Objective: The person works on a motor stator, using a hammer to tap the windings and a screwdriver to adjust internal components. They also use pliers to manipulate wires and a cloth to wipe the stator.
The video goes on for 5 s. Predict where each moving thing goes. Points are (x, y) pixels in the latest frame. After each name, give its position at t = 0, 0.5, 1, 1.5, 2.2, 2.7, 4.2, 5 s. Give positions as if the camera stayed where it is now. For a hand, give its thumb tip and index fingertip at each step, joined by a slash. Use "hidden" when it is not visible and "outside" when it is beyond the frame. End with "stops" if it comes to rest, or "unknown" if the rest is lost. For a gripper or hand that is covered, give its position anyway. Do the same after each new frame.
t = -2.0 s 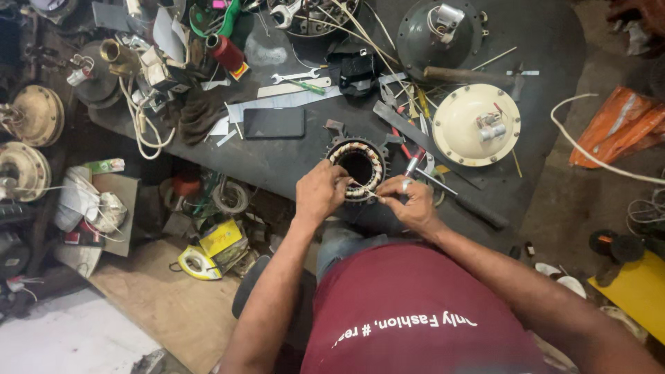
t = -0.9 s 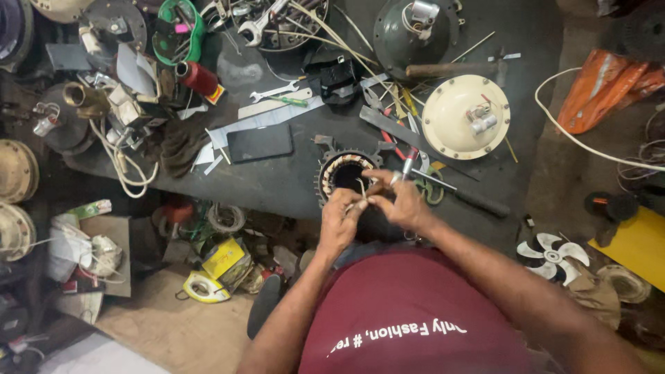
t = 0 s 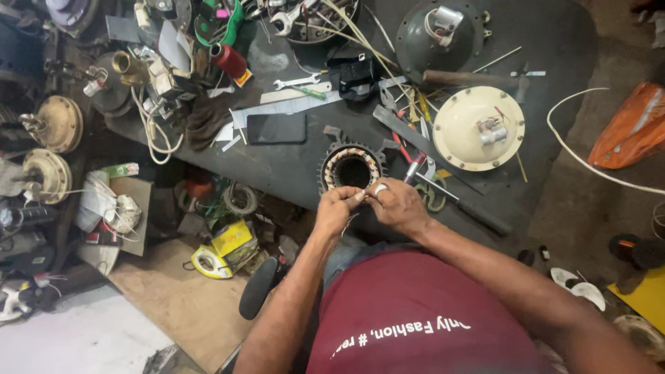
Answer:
green-handled scissors: (427, 188) (427, 188) (427, 188) (427, 188) (416, 184) (432, 253) (396, 228) (368, 216)
piece of white binding string: (363, 195) (356, 192) (360, 195) (369, 199) (358, 195) (350, 193) stops
left hand: (362, 194)/(366, 194) (339, 161)/(339, 161) (352, 168)/(352, 169) (372, 203)/(362, 178) (356, 209)/(352, 188) (353, 195)/(354, 190) (353, 197)/(356, 198) (356, 197)/(356, 190)
right hand: (371, 197)/(372, 192) (371, 200)/(372, 201) (372, 200)/(373, 204) (459, 221)/(457, 190) (416, 193)/(428, 194) (430, 278)/(440, 278) (404, 246)/(400, 248) (370, 237)/(365, 239)

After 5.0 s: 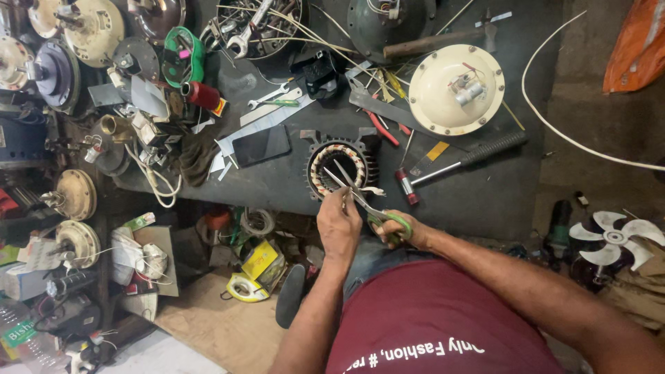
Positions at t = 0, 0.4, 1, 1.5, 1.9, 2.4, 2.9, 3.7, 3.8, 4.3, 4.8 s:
motor stator in dark finned housing: (340, 167) (340, 167) (340, 167) (340, 167) (340, 167) (340, 167) (340, 167) (340, 167) (340, 167) (326, 177) (329, 183)
green-handled scissors: (369, 210) (366, 204) (390, 223) (422, 217) (416, 216) (361, 202) (363, 204) (428, 166) stops
piece of white binding string: (346, 195) (346, 198) (315, 213) (310, 224) (339, 199) (337, 201) (338, 203) (196, 72) (241, 86) (246, 129) (246, 129)
left hand: (351, 195)/(349, 188) (350, 193)/(345, 188) (328, 203)/(326, 204) (346, 193)/(350, 183) (340, 195)/(343, 182) (336, 197)/(340, 184) (338, 202)/(339, 188) (197, 63)/(200, 64) (246, 72)/(241, 66) (351, 206)/(332, 179) (360, 210)/(337, 202)
right hand: (380, 230)/(377, 233) (374, 220)/(380, 228) (387, 247)/(391, 232) (440, 239)/(437, 238) (426, 234)/(423, 231) (375, 224)/(373, 224) (368, 226)/(375, 226) (404, 142)/(409, 138) (391, 124)/(395, 121) (352, 128)/(350, 103) (347, 117)/(356, 119)

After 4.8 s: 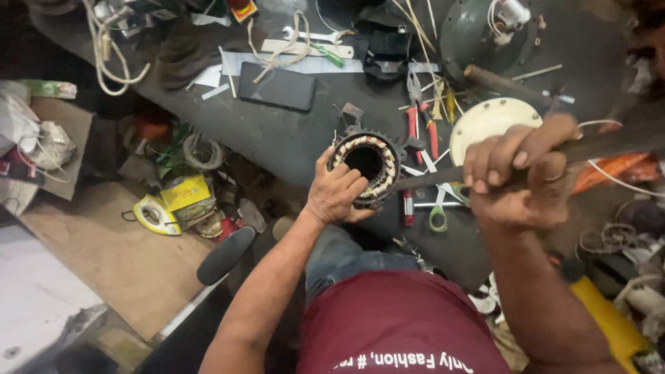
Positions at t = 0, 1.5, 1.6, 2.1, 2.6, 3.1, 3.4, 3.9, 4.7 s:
motor stator in dark finned housing: (365, 166) (361, 159) (356, 159) (359, 150) (358, 160) (355, 156) (360, 162) (358, 169) (360, 163)
long flat dark metal bar: (519, 164) (401, 144) (363, 156) (349, 186) (429, 129) (390, 128) (406, 83) (374, 169) (390, 115)
left hand: (379, 206)/(360, 188) (391, 199)/(368, 190) (388, 197)/(372, 189) (376, 194)/(375, 175) (391, 195)/(368, 188) (391, 195)/(370, 186) (389, 196)/(370, 189) (394, 202)/(374, 192) (390, 200)/(371, 185)
right hand: (548, 157)/(530, 155) (384, 153)/(393, 143) (379, 172)/(385, 144) (373, 196)/(361, 176) (450, 101)/(421, 105) (386, 131)/(389, 125) (395, 107)/(396, 110) (378, 124)/(384, 132) (381, 93)/(394, 106)

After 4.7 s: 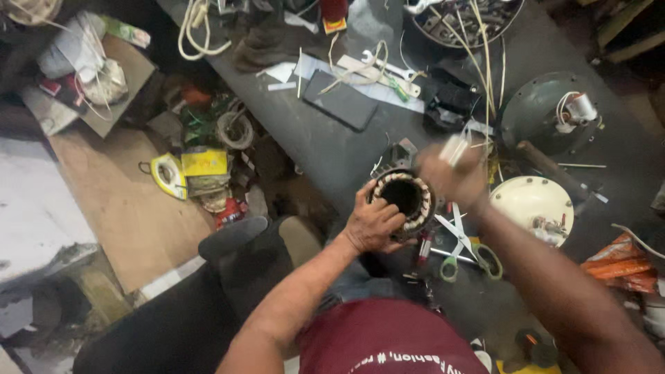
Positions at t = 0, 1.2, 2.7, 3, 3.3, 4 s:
long flat dark metal bar: (449, 169) (393, 224) (437, 238) (445, 258) (484, 264) (514, 185)
left hand: (410, 242)/(397, 222) (359, 172)/(378, 167) (383, 190)/(389, 153) (380, 189)/(386, 152) (379, 190)/(385, 152) (390, 192)/(398, 158)
right hand: (445, 146)/(451, 161) (423, 147)/(417, 159) (428, 235)/(408, 241) (440, 250)/(439, 249) (468, 250)/(470, 253) (493, 195)/(516, 198)

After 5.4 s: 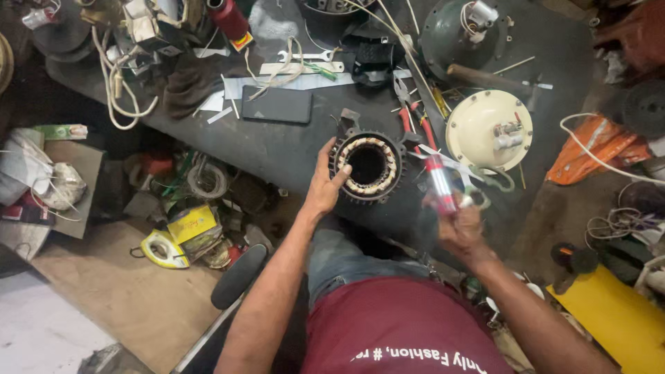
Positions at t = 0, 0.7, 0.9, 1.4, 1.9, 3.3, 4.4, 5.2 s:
motor stator in dark finned housing: (367, 165) (367, 166) (366, 165) (368, 166) (369, 162) (369, 169) (369, 176) (371, 183)
red-headed mallet with black grip: (449, 213) (433, 214) (426, 214) (401, 233) (382, 198) (418, 165) (425, 186) (407, 208)
left hand: (348, 168)/(332, 139) (345, 167)/(329, 141) (343, 167)/(329, 141) (346, 168)/(330, 141) (320, 164)/(329, 146) (336, 154)/(335, 140) (338, 155)/(337, 142) (347, 165)/(348, 148)
right hand: (431, 204)/(432, 186) (430, 208)/(418, 189) (424, 206)/(411, 182) (393, 213)/(380, 202) (377, 189)/(347, 168) (405, 178)/(371, 149) (409, 183)/(397, 167) (400, 194)/(405, 171)

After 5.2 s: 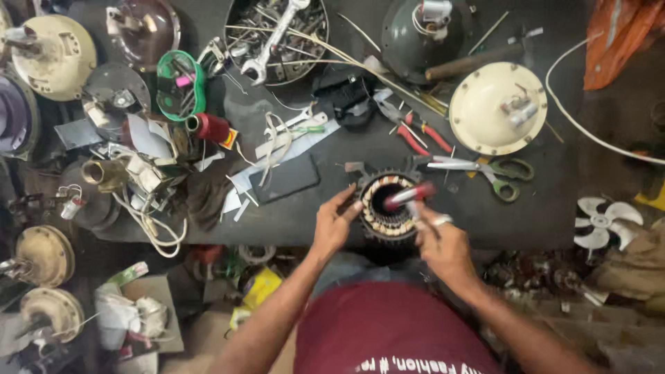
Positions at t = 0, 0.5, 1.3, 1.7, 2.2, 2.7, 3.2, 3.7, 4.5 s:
motor stator in dark finned housing: (391, 204) (390, 200) (385, 203) (387, 200) (388, 198) (390, 201) (387, 204) (381, 217) (367, 239)
red-headed mallet with black grip: (435, 235) (431, 235) (451, 188) (438, 171) (469, 177) (493, 196) (502, 205) stops
left hand: (360, 200)/(354, 182) (360, 201)/(358, 186) (344, 187)/(347, 188) (348, 185)/(349, 192) (351, 183)/(348, 188) (353, 187)/(351, 190) (342, 192)/(331, 178) (348, 190)/(349, 167) (342, 177)/(329, 178)
right hand: (423, 215)/(418, 190) (418, 213)/(418, 189) (430, 218)/(394, 222) (432, 207)/(406, 225) (442, 199)/(415, 221) (461, 201)/(423, 204) (494, 201)/(474, 178) (410, 241)/(427, 203) (412, 234)/(370, 242)

